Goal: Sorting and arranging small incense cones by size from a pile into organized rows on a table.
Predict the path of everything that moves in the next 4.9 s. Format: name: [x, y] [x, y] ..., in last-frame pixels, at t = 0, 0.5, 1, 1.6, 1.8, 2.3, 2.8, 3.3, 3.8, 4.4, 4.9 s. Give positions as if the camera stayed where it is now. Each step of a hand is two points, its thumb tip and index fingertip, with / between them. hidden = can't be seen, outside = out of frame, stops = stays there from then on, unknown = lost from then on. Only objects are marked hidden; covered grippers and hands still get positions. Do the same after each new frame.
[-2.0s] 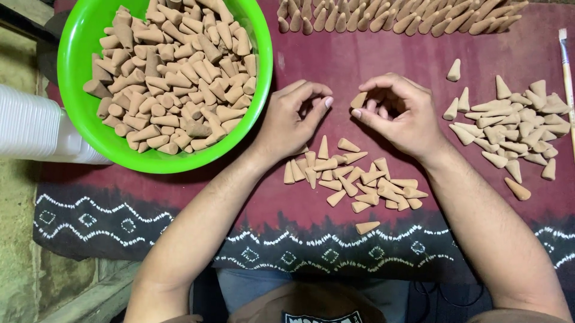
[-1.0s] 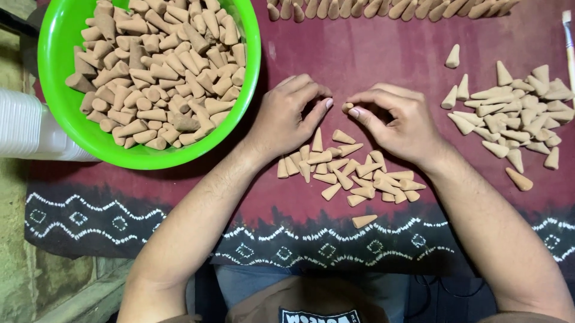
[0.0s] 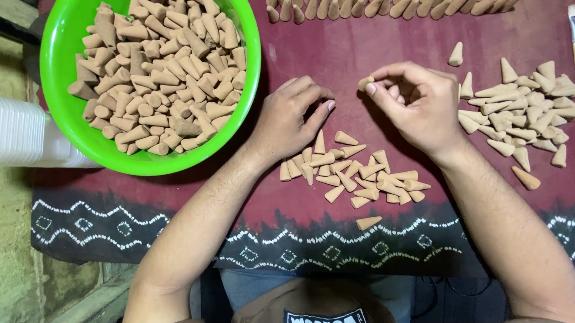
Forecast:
tan incense cone: [365, 84] [385, 37] [385, 19] stops
tan incense cone: [345, 138] [345, 138] [345, 138] [345, 138] [345, 138] [342, 139] [360, 120] [359, 110] [357, 117] [333, 87] [364, 42]
left hand: [331, 103]/[332, 100] [332, 103]/[330, 99] [331, 103]/[331, 100] [330, 105]/[329, 100] [330, 103]/[326, 103] [329, 102]/[328, 99] [331, 104]/[330, 99] [339, 110]/[333, 101] [347, 120]/[350, 108] [334, 93]/[337, 81] [365, 49]/[362, 36]
right hand: [371, 84]/[372, 73] [389, 32]/[385, 30] [387, 14]/[384, 13] [392, 17]/[395, 9] [395, 26]/[398, 20] [340, 150]/[332, 133] [358, 131]/[358, 115] [366, 125]/[363, 93] [357, 134]/[360, 110] [365, 112]/[366, 102] [362, 119]/[362, 113]

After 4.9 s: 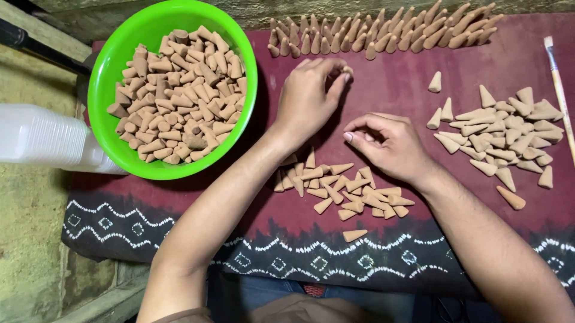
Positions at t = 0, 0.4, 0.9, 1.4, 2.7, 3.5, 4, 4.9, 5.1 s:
tan incense cone: [347, 72] [356, 54] stops
tan incense cone: hidden hidden hidden hidden [333, 133] [328, 89] [347, 54] stops
tan incense cone: [311, 159] [311, 159] [311, 159] [311, 159] [311, 159] [311, 159] [311, 159] [312, 156] [317, 137]
left hand: [347, 77]/[346, 67] [357, 57]/[354, 50] [361, 55]/[351, 51] [343, 99]/[346, 95] [330, 140]/[331, 131] [326, 96]/[328, 90] [346, 59]/[343, 53] [317, 154]/[307, 150] [324, 118]/[320, 117]
right hand: [345, 137]/[345, 132] [346, 136]/[346, 133] [345, 137]/[345, 134] [344, 140]/[342, 139] [353, 126]/[356, 96] [359, 118]/[357, 118] [355, 123]/[357, 125] [355, 133]/[354, 130] [355, 133]/[354, 129]

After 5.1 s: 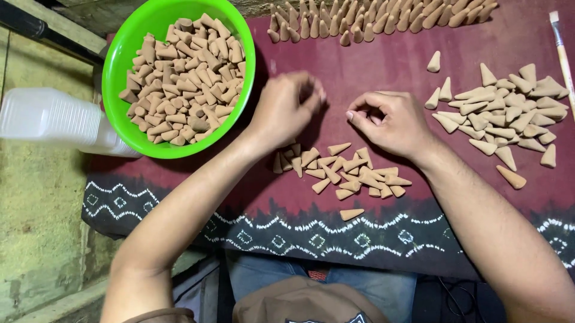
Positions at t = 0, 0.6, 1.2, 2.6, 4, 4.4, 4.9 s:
tan incense cone: [315, 118] [334, 39] stops
tan incense cone: hidden hidden hidden [314, 69] [322, 41] stops
tan incense cone: hidden hidden hidden hidden hidden [312, 155] [310, 116]
left hand: [321, 100]/[318, 99] [336, 32]/[334, 32] [335, 31]/[335, 32] [312, 72]/[313, 65] [314, 78]/[314, 77] [290, 161]/[312, 161] [313, 120]/[314, 113]

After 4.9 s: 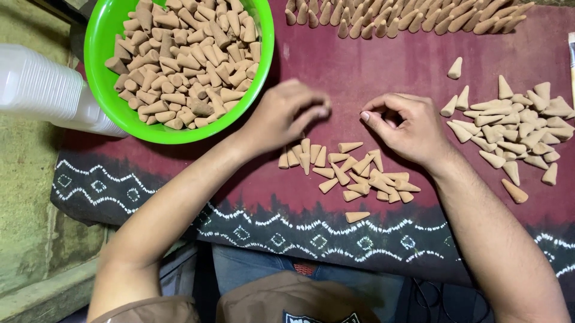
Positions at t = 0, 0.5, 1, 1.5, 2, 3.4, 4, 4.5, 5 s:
tan incense cone: [324, 110] [330, 29] stops
tan incense cone: [349, 146] [349, 146] [349, 146] [349, 146] [353, 134] [386, 72] [407, 38] [404, 34] [403, 33]
left hand: [327, 115]/[330, 107] [332, 32]/[332, 26] [330, 42]/[326, 23] [325, 98]/[329, 89] [323, 103]/[326, 98] [325, 111]/[315, 118] [326, 112]/[315, 118] [325, 112]/[317, 117] [325, 112]/[319, 116]
right hand: [366, 115]/[364, 109] [363, 115]/[365, 113] [362, 115]/[364, 114] [352, 146]/[348, 137] [359, 130]/[349, 127] [390, 78]/[394, 66] [406, 34]/[414, 28] [409, 30]/[413, 26] [406, 30]/[408, 25]

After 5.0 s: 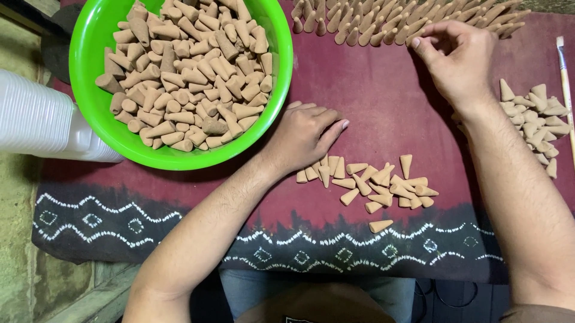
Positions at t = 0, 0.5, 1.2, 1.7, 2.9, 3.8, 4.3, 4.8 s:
tan incense cone: [406, 165] [406, 165] [403, 160] [389, 144] [383, 156] [398, 129] stops
left hand: [345, 124]/[336, 127] [345, 125]/[336, 128] [346, 125]/[338, 126] [346, 124]/[339, 125] [347, 128]/[348, 124] [345, 109]/[355, 102] [352, 115]/[355, 112] [344, 116]/[351, 111]
right hand: [414, 37]/[417, 33] [414, 67]/[418, 60] [401, 166]/[407, 164] [383, 150]/[384, 138] [386, 155]/[384, 153] [395, 126]/[396, 123] [391, 127]/[392, 118] [391, 127]/[391, 118]

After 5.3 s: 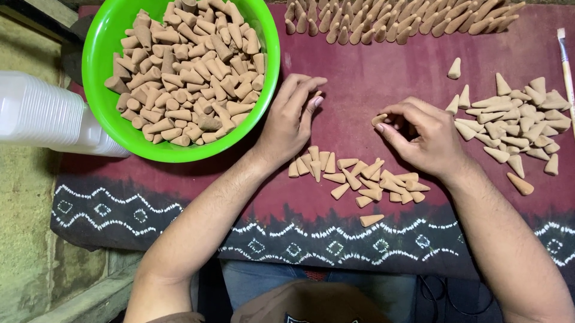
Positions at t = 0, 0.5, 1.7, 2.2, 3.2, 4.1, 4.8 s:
tan incense cone: [379, 118] [379, 119] [420, 54] [415, 39] [423, 37] stops
tan incense cone: [317, 94] [315, 97] [318, 101] [316, 102] [325, 68] [322, 37] [322, 34]
left hand: [319, 96]/[327, 81] [322, 98]/[327, 91] [325, 106]/[321, 99] [317, 109]/[321, 100] [324, 75]/[326, 62] [324, 43]/[323, 32] [320, 43]/[319, 48]
right hand: [378, 123]/[379, 112] [378, 122]/[378, 113] [420, 51]/[425, 47] [415, 38]/[420, 30] [411, 104]/[409, 96] [406, 105]/[410, 97] [405, 104]/[407, 97]

